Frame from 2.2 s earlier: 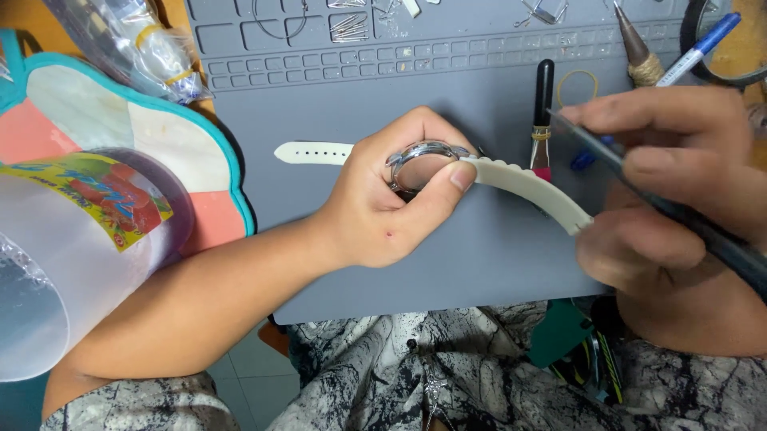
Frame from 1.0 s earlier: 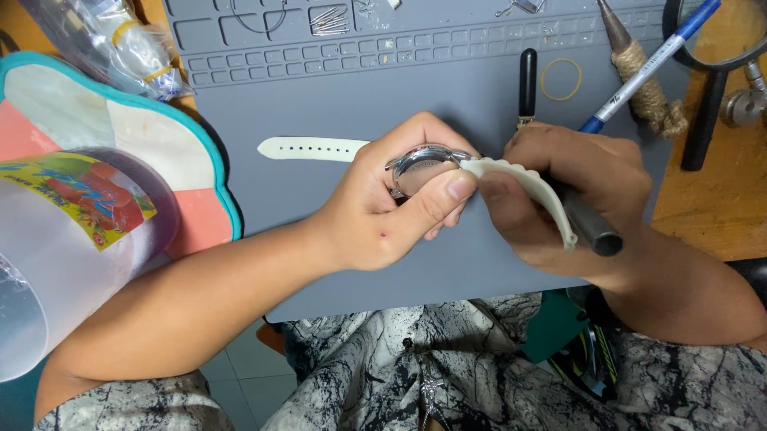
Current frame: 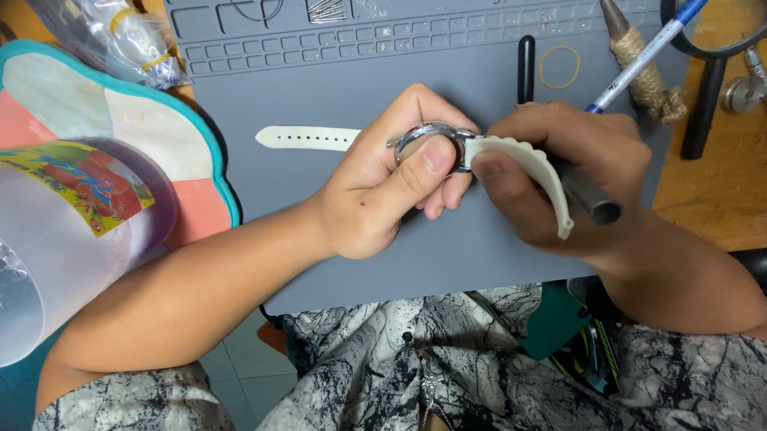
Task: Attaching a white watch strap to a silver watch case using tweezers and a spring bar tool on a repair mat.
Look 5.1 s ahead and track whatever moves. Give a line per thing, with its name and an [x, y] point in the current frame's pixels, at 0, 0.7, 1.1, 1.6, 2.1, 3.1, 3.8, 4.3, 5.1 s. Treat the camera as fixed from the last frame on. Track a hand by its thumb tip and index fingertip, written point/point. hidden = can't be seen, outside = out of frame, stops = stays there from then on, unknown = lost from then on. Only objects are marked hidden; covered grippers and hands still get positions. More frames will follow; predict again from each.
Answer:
silver watch case: [429, 151] [445, 157] [444, 160] [442, 164] [442, 155] [438, 158] [450, 158] [442, 145] [432, 138]
white scalloped watch strap: [538, 166] [556, 176] [562, 179] [561, 177] [554, 176] [555, 176] [566, 180] [555, 174] [533, 162]
black spring bar tool: [578, 188] [608, 180] [611, 173] [604, 159] [600, 166] [597, 157] [614, 176] [590, 164] [570, 133]
left hand: [440, 150]/[466, 145] [459, 157]/[474, 156] [453, 158]/[473, 160] [451, 160]/[472, 162] [451, 141]/[467, 161] [446, 147]/[472, 156] [466, 166]/[482, 144] [460, 140]/[473, 127] [447, 117]/[451, 133]
right hand: [483, 161]/[489, 153] [497, 161]/[497, 166] [495, 168]/[491, 175] [493, 172]/[489, 172] [491, 167]/[489, 169] [485, 168]/[488, 174] [502, 161]/[504, 163] [489, 157]/[494, 173] [471, 152]/[482, 165]

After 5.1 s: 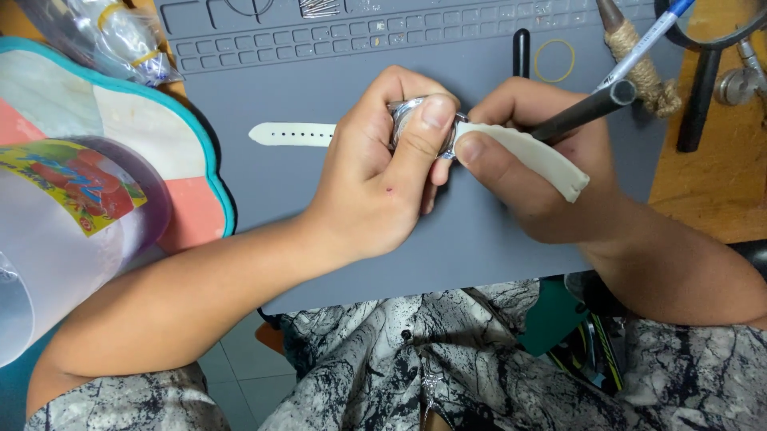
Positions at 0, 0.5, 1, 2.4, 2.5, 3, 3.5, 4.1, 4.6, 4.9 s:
silver watch case: [425, 127] [419, 122] [415, 127] [488, 175] [488, 184] [473, 150] [469, 146] [459, 139] [442, 119] [447, 125]
white scalloped watch strap: [529, 151] [525, 142] [521, 146] [527, 235] [529, 239] [606, 140] [602, 136] [586, 150] [552, 135] [545, 147]
black spring bar tool: [566, 121] [559, 107] [554, 111] [580, 301] [583, 310] [676, 115] [672, 105] [658, 135] [606, 124] [581, 139]
left hand: [441, 104]/[445, 122] [428, 92]/[437, 114] [424, 98]/[431, 123] [475, 183]/[473, 182] [480, 191]/[477, 182] [482, 154]/[481, 133] [479, 147]/[484, 134] [474, 153]/[483, 116] [475, 135]/[491, 113] [482, 138]/[486, 140]
right hand: [466, 142]/[477, 155] [454, 132]/[458, 151] [456, 138]/[466, 155] [545, 210]/[523, 199] [548, 215]/[524, 209] [525, 143]/[514, 160] [524, 143]/[513, 159] [515, 144]/[513, 160] [493, 131]/[494, 155] [490, 151]/[510, 167]

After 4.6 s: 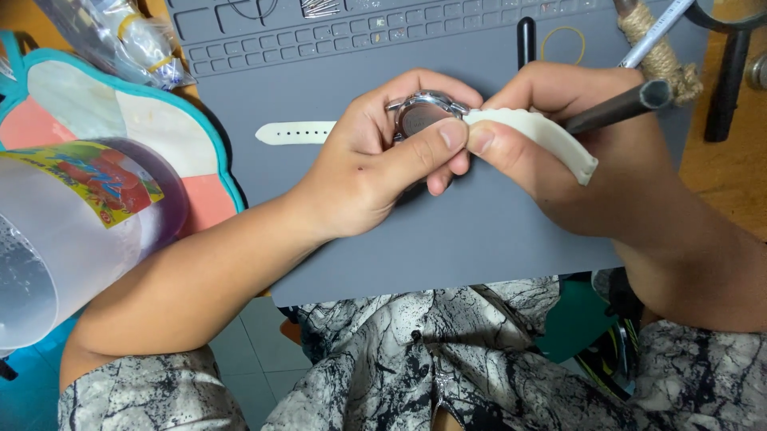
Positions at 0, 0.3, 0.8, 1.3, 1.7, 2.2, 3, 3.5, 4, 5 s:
silver watch case: [428, 117] [434, 123] [418, 124] [399, 135] [393, 145] [397, 140] [394, 131] [385, 135] [388, 141] [389, 141]
white scalloped watch strap: [539, 131] [537, 143] [531, 149] [488, 194] [493, 209] [492, 206] [498, 193] [495, 194] [502, 202] [498, 195]
black spring bar tool: [593, 119] [572, 134] [595, 125] [625, 112] [599, 159] [616, 132] [601, 129] [599, 142] [608, 146] [605, 153]
left hand: [458, 132]/[478, 110] [467, 135]/[474, 138] [459, 136]/[465, 143] [425, 164]/[436, 165] [424, 176]/[437, 171] [424, 178]/[440, 164] [424, 167]/[432, 153] [415, 166]/[415, 171] [420, 176]/[419, 172] [419, 170]/[428, 168]
right hand: [479, 128]/[483, 152] [481, 148]/[502, 164] outside/[747, 96] [545, 131]/[546, 93] [544, 175]/[548, 137] [564, 157]/[543, 116] [546, 141]/[533, 116] [543, 143]/[531, 124] [554, 146]/[540, 132] [534, 154]/[530, 135]

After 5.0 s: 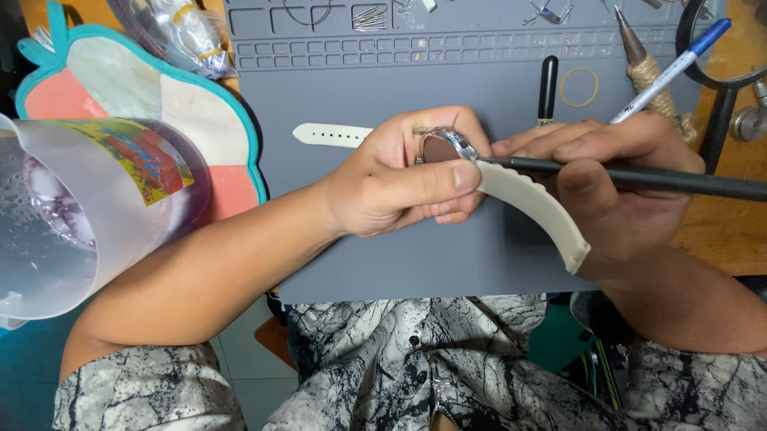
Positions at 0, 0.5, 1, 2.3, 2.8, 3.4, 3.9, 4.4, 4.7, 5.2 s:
silver watch case: [446, 148] [450, 152] [449, 155] [464, 138] [465, 139] [474, 143] [508, 150] [512, 156] [509, 165] [498, 177]
white scalloped watch strap: [542, 204] [547, 207] [545, 212] [568, 144] [567, 145] [563, 157] [549, 227] [538, 237] [543, 243] [553, 237]
black spring bar tool: [635, 176] [639, 180] [636, 165] [576, 166] [571, 164] [578, 173] [594, 181] [577, 185] [577, 189] [573, 171]
left hand: [473, 176]/[476, 176] [482, 187]/[483, 177] [480, 187]/[481, 183] [476, 141]/[490, 138] [479, 137]/[489, 143] [489, 151]/[495, 152] [491, 163]/[511, 148] [485, 175]/[512, 153] [489, 177]/[513, 160] [491, 180]/[509, 157]
right hand: [574, 171]/[567, 156] [578, 170]/[570, 157] [602, 162]/[592, 147] [513, 139]/[521, 143] [508, 141]/[505, 146] [511, 144]/[512, 149] [559, 169]/[525, 167] [544, 183]/[513, 184] [555, 183]/[510, 184] [535, 169]/[518, 178]

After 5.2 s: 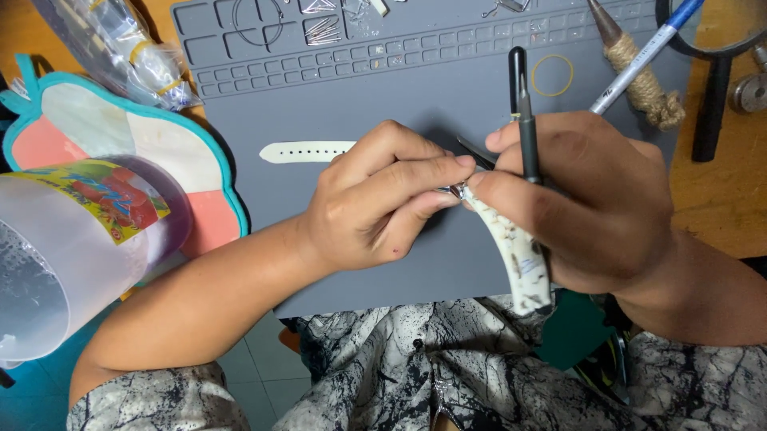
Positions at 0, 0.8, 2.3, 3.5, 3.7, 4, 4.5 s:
silver watch case: [453, 186] [438, 156] [420, 161] [431, 165] [431, 167] [435, 155] [431, 156]
white scalloped watch strap: [515, 245] [540, 163] [560, 146] [540, 105] [539, 106] [553, 111] [519, 210]
black spring bar tool: [531, 174] [540, 171] [551, 165] [551, 159] [549, 158] [554, 161] [521, 142]
left hand: [446, 190]/[463, 164] [450, 164]/[461, 139] [431, 174]/[422, 136] [439, 171]/[448, 142] [439, 171]/[443, 143] [445, 165]/[446, 131] [434, 173]/[450, 130]
right hand: [490, 175]/[476, 185] [478, 148]/[479, 144] [483, 164]/[490, 137] [479, 150]/[472, 151] [479, 150]/[470, 155] [484, 142]/[483, 133] [488, 205]/[464, 156]

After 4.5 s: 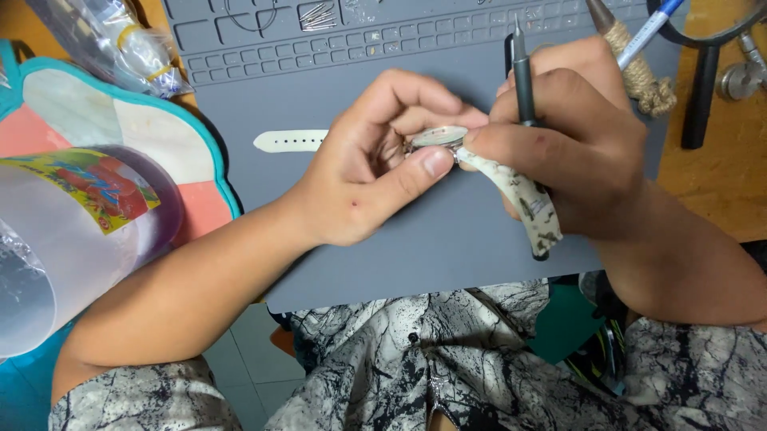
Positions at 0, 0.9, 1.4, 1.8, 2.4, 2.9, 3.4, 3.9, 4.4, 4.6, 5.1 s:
silver watch case: [436, 141] [405, 140] [437, 153] [441, 149] [434, 152] [424, 150] [422, 151] [421, 155] [414, 142] [412, 122] [410, 125]
white scalloped watch strap: [525, 194] [508, 140] [500, 146] [501, 143] [503, 140] [498, 134] [493, 134] [475, 148] [459, 149] [461, 130] [455, 134]
black spring bar tool: [527, 126] [660, 83] [557, 139] [555, 148] [559, 146] [558, 139] [550, 132] [544, 136] [531, 144] [531, 128] [522, 135]
left hand: [440, 158]/[456, 115] [434, 160]/[445, 106] [458, 175]/[478, 133] [464, 165]/[458, 91] [467, 188]/[449, 102] [459, 175]/[454, 117] [454, 179]/[449, 114] [453, 178]/[451, 122] [443, 164]/[447, 118] [435, 150]/[444, 92] [434, 146]/[443, 100]
right hand: [495, 189]/[469, 142] [613, 44]/outside [481, 168]/[486, 126] [484, 154]/[486, 159] [483, 155]/[479, 148] [491, 148]/[486, 119] [490, 156]/[487, 107] [491, 166]/[489, 126] [470, 164]/[473, 137] [466, 150]/[479, 112] [456, 153]/[469, 118]

